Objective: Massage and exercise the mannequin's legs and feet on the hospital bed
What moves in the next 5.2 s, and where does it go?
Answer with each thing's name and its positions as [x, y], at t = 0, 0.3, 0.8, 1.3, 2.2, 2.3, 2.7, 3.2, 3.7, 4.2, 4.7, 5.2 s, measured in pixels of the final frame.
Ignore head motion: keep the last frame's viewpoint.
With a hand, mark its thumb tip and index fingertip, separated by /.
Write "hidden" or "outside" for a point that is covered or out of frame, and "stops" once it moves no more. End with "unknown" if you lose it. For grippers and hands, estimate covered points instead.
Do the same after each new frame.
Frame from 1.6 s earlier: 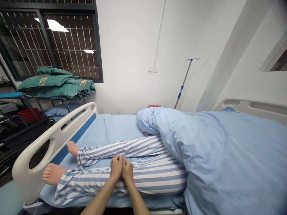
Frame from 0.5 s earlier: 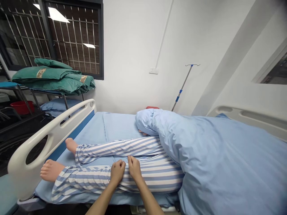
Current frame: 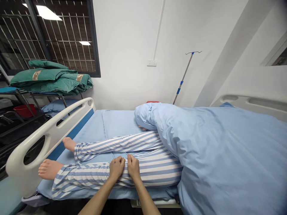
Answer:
left hand: [122, 159]/[122, 164] [126, 156]/[126, 162] [129, 156]/[128, 163] [127, 158]/[128, 164] [131, 155]/[130, 161] [134, 150]/[132, 157] [139, 155]/[139, 162] [139, 156]/[139, 162] [140, 157]/[141, 163] [143, 147]/[143, 153] [148, 154]/[150, 161] [148, 155]/[150, 160]
right hand: [129, 155]/[127, 162] [131, 154]/[129, 162] [133, 154]/[130, 161] [129, 153]/[129, 162] [138, 153]/[137, 160] [139, 153]/[138, 160] [141, 153]/[140, 160] [141, 150]/[141, 158] [146, 153]/[145, 160] [150, 151]/[150, 159] stops

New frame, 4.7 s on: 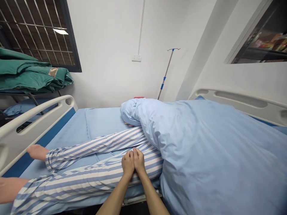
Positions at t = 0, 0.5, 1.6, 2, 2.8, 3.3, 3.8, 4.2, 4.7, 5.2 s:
left hand: [131, 152]/[133, 158] [131, 152]/[133, 157] [139, 147]/[141, 152] [138, 152]/[139, 155] [139, 154]/[141, 157] [111, 161]/[113, 164] [64, 170]/[65, 175] [56, 174]/[59, 176] stops
right hand: [134, 149]/[134, 156] [132, 147]/[134, 155] [138, 147]/[138, 143] [140, 148]/[140, 154] [147, 147]/[149, 154] [147, 147]/[149, 154] [145, 148]/[147, 155] [144, 150]/[146, 155] [138, 156]/[141, 159] [73, 172]/[76, 176]

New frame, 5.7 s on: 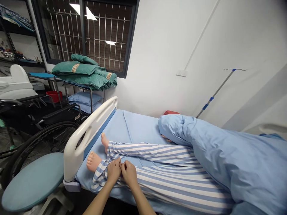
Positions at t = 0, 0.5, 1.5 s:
right hand: [124, 164]/[124, 169] [125, 163]/[124, 168] [135, 166]/[134, 169]

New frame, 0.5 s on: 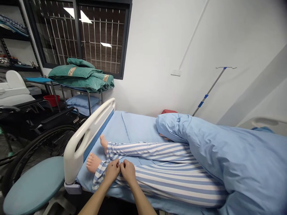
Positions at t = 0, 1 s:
right hand: [124, 163]/[123, 168] [134, 165]/[133, 168]

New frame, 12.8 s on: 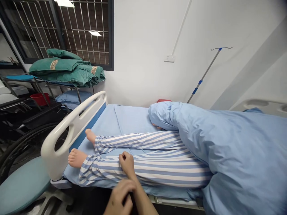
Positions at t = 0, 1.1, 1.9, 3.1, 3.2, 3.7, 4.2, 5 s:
left hand: [128, 186]/[135, 181] [115, 135]/[114, 137] [115, 135]/[115, 136] [110, 153]/[111, 155] [110, 153]/[112, 154] [111, 155]/[113, 155] [123, 152]/[123, 156] [125, 153]/[125, 158]
right hand: [122, 155]/[123, 160] [121, 155]/[122, 160] [114, 152]/[114, 157] [116, 150]/[115, 155] [117, 151]/[117, 156] [120, 155]/[120, 160] [125, 149]/[123, 156] [132, 153]/[133, 160]

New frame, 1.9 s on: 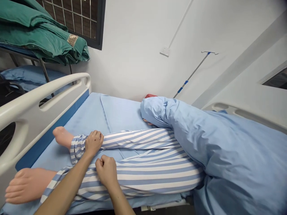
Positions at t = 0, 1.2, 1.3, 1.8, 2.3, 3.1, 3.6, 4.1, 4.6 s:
left hand: [101, 134]/[101, 136] [95, 163]/[96, 165] [95, 163]/[96, 162] [96, 165]/[98, 163] [115, 160]/[115, 166] [117, 162]/[116, 167] [125, 160]/[123, 167] [129, 159]/[129, 162] [132, 162]/[131, 164]
right hand: [100, 161]/[100, 169] [104, 160]/[103, 168] [106, 162]/[106, 171] [111, 166]/[111, 174] [119, 159]/[116, 169] [128, 162]/[129, 172] [132, 160]/[131, 170] [138, 158]/[135, 168] [145, 159]/[145, 171]

